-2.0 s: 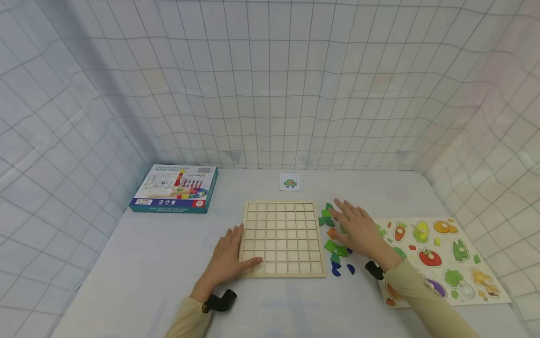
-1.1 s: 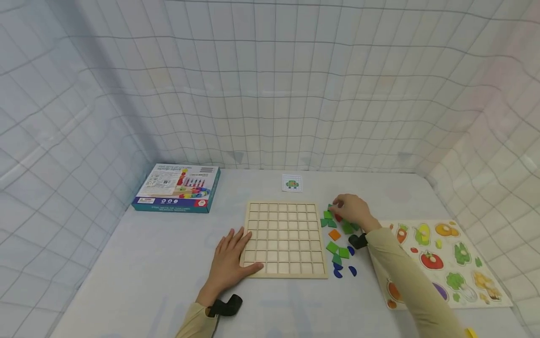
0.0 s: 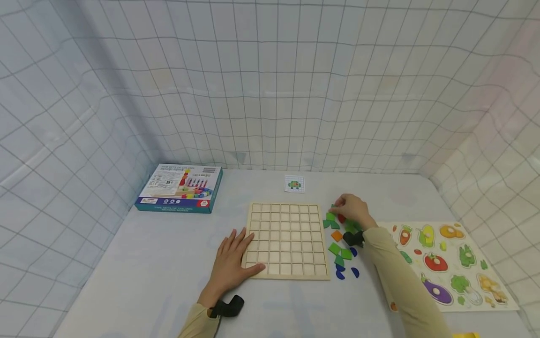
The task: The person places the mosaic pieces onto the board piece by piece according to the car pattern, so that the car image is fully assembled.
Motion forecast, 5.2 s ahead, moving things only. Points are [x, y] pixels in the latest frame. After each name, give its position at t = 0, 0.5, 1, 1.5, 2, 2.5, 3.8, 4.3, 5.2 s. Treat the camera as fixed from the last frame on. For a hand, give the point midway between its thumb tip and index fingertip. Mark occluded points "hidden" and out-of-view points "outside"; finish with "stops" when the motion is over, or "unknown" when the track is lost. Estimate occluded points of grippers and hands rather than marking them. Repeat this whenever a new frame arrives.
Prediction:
dark green quarter-circle piece: [332, 209] [331, 209] [316, 208] [289, 216] [277, 222] stops
right hand: [325, 209] [323, 209] [308, 207] [284, 214] [271, 220] [268, 222] [269, 223] [271, 225] [317, 215]

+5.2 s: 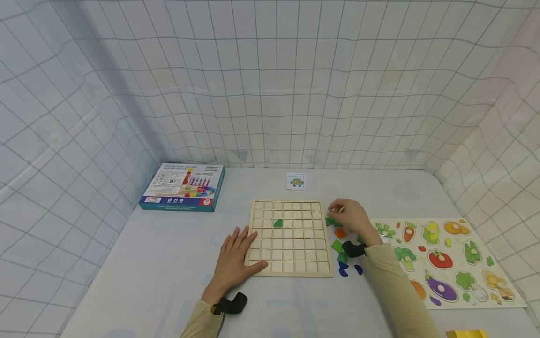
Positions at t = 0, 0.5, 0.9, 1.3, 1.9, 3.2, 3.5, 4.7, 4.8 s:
light green square piece: [332, 214] [332, 214] [333, 213] [332, 213] [333, 213] [334, 212] [333, 212] [317, 209] [310, 213]
right hand: [319, 212] [326, 214] [327, 213] [326, 213] [327, 213] [327, 213] [326, 213] [309, 210] [301, 212]

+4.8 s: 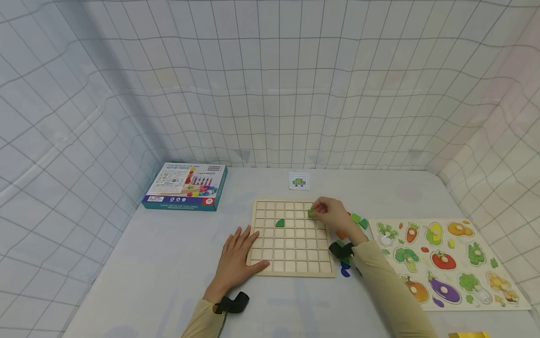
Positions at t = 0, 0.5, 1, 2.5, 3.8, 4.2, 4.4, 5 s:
light green square piece: [311, 213] [293, 220] stops
right hand: [303, 212] [285, 219] [281, 220] [290, 221] [330, 223] stops

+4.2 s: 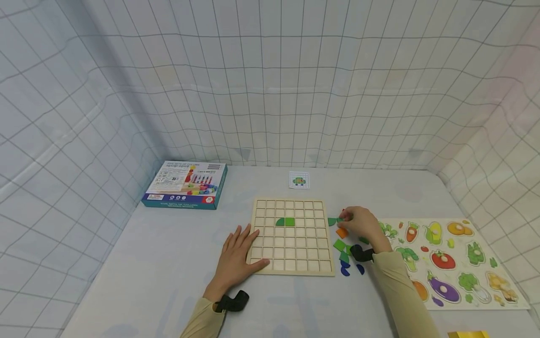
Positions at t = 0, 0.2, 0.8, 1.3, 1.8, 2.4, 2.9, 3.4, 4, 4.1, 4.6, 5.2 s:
dark green quarter-circle piece: [340, 221] [340, 219] [341, 220] [324, 221] [302, 222] stops
right hand: [330, 222] [331, 222] [332, 223] [314, 222] [294, 222] [291, 220] [291, 221] [292, 223] [314, 215] [320, 215] [325, 222] [325, 224]

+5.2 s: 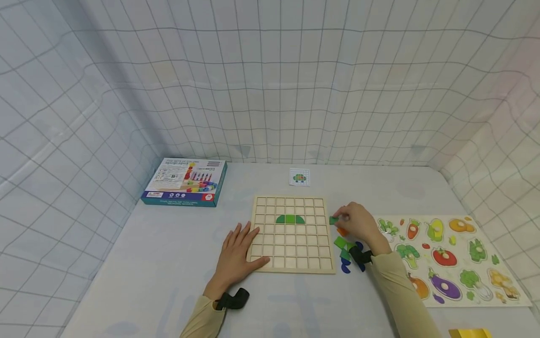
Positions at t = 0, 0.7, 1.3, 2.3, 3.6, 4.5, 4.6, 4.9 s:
dark green quarter-circle piece: [333, 221] [334, 220] [334, 221] [307, 221] [268, 229] stops
right hand: [325, 221] [324, 222] [325, 221] [297, 222] [261, 227] stops

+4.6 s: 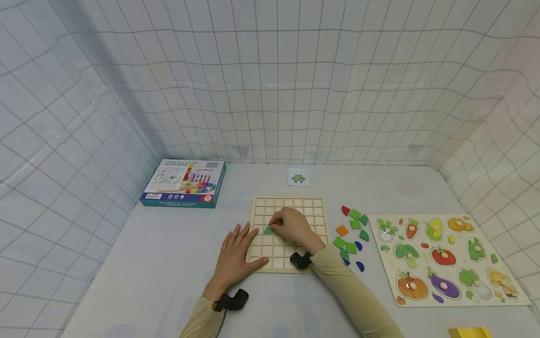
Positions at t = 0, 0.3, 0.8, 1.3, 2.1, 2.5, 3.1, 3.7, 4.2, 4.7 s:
light green square piece: [354, 214] [354, 214] [354, 214] [354, 214] [354, 214] [354, 214] [354, 214] [340, 212] [299, 226] [279, 228]
right hand: [261, 227] [261, 228] [275, 225] [328, 213] [345, 214] [345, 214] [344, 214] [330, 212] [291, 226] [272, 228]

